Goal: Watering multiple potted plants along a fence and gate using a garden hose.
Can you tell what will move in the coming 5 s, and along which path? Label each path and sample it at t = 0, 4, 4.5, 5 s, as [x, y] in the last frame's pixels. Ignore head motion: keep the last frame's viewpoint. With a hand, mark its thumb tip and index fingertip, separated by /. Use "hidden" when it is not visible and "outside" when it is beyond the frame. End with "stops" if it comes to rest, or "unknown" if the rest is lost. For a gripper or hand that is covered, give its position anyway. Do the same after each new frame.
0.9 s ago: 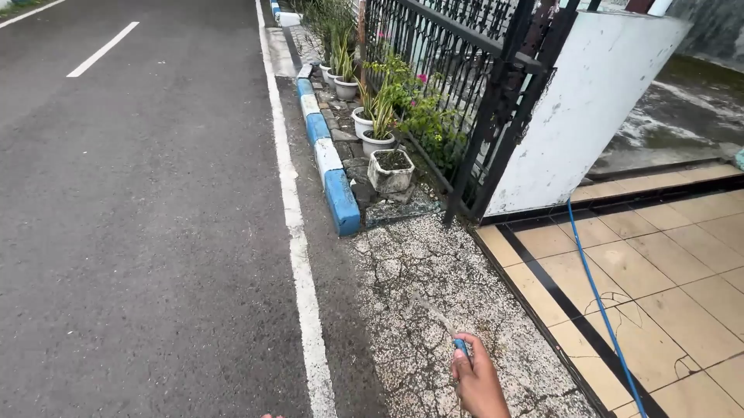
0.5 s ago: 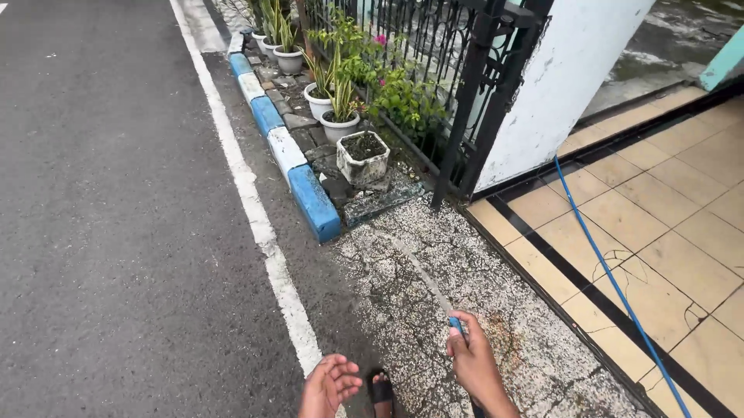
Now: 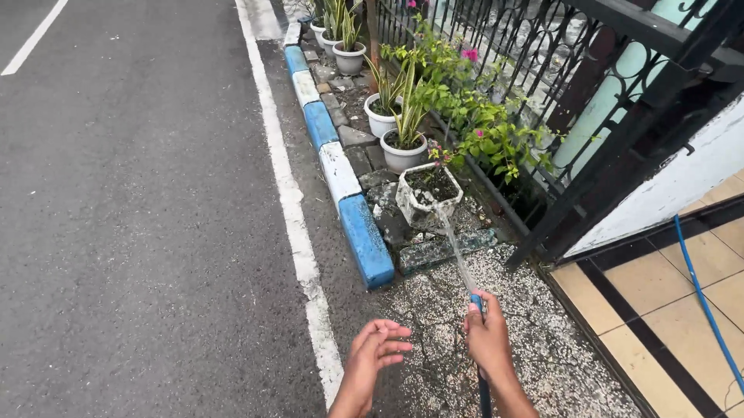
blue garden hose: [478, 305] [352, 104] [351, 110] [350, 113]
right hand: [469, 312]/[469, 291] [349, 100]/[357, 105] stops

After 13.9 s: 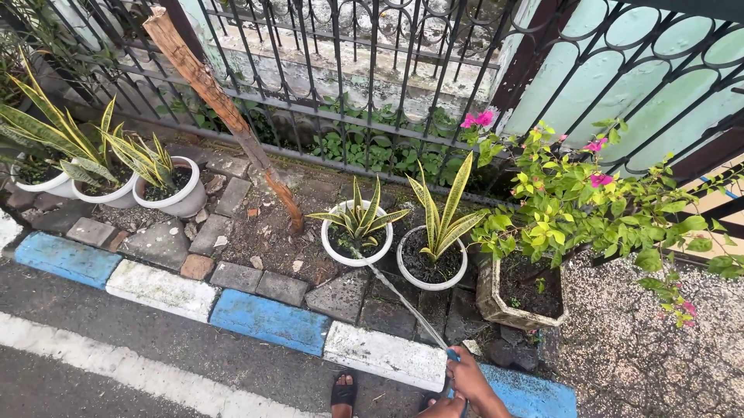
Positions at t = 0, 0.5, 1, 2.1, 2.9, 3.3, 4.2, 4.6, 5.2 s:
blue garden hose: [452, 356] [452, 355] [451, 346] [321, 364] [252, 366] [248, 363] [365, 320] [371, 330] [385, 333]
right hand: [451, 362]/[444, 352] [452, 361]/[444, 351] [449, 349]/[443, 338] [460, 417]/[474, 375] outside unknown

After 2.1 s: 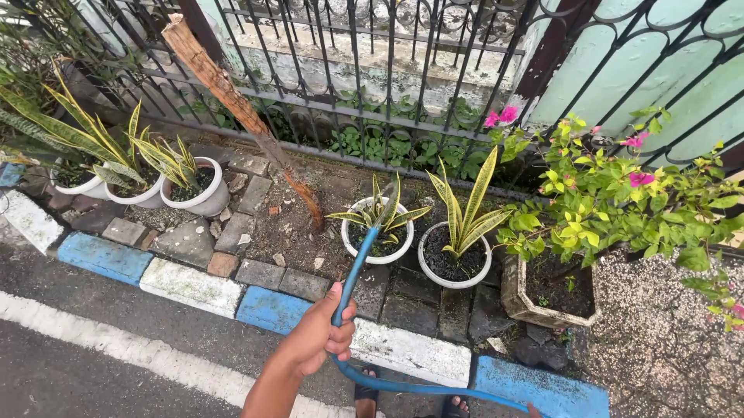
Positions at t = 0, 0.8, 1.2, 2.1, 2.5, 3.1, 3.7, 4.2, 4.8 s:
blue garden hose: [345, 366] [279, 374] [275, 367] [389, 323] [395, 333] [409, 336] stops
left hand: [339, 282]/[348, 318] [315, 289]/[332, 300] [295, 288]/[315, 297] [385, 334]/[402, 341] [389, 344]/[408, 353] [402, 342]/[419, 352] [406, 343]/[424, 354] stops
right hand: outside/[501, 377] outside unknown

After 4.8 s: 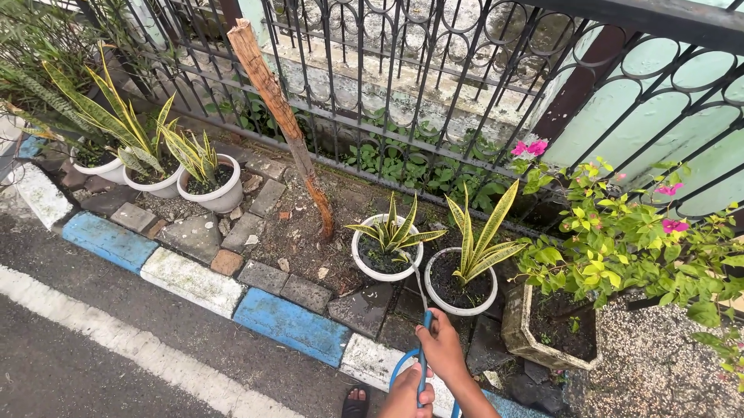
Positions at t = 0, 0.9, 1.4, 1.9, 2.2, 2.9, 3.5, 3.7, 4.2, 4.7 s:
blue garden hose: [422, 358] [417, 362] [417, 364] [417, 364] [411, 362] [406, 364] [404, 364] [402, 364] [403, 364] [413, 365]
left hand: [416, 363]/[432, 377] [410, 369]/[426, 383] [409, 370]/[425, 384] [410, 371]/[426, 384] [404, 370]/[421, 383] [400, 371]/[417, 383] [399, 370]/[416, 382] [397, 371]/[414, 384] [399, 371]/[417, 384] [406, 369]/[425, 383]
right hand: [419, 325]/[424, 310] [415, 332]/[418, 320] [413, 333]/[417, 319] [413, 334]/[417, 319] [406, 333]/[412, 315] [398, 334]/[404, 315] [397, 333]/[402, 312] [392, 332]/[396, 310] [392, 332]/[392, 312] [404, 333]/[407, 318]

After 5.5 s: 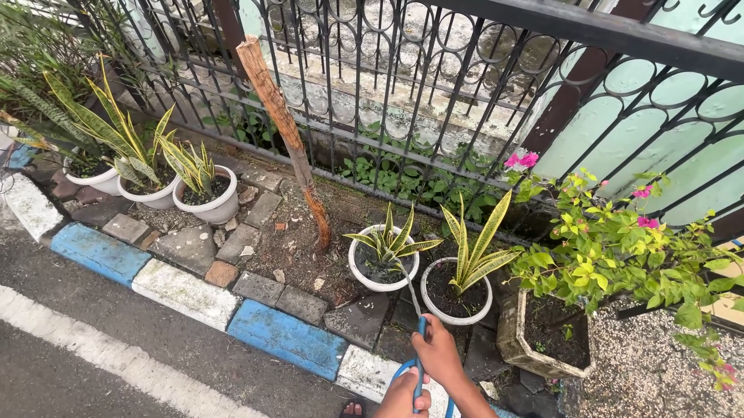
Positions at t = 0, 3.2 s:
blue garden hose: [418, 365] outside
left hand: [413, 368]/[428, 382] outside
right hand: [415, 334]/[417, 320] [503, 391]/[506, 384]

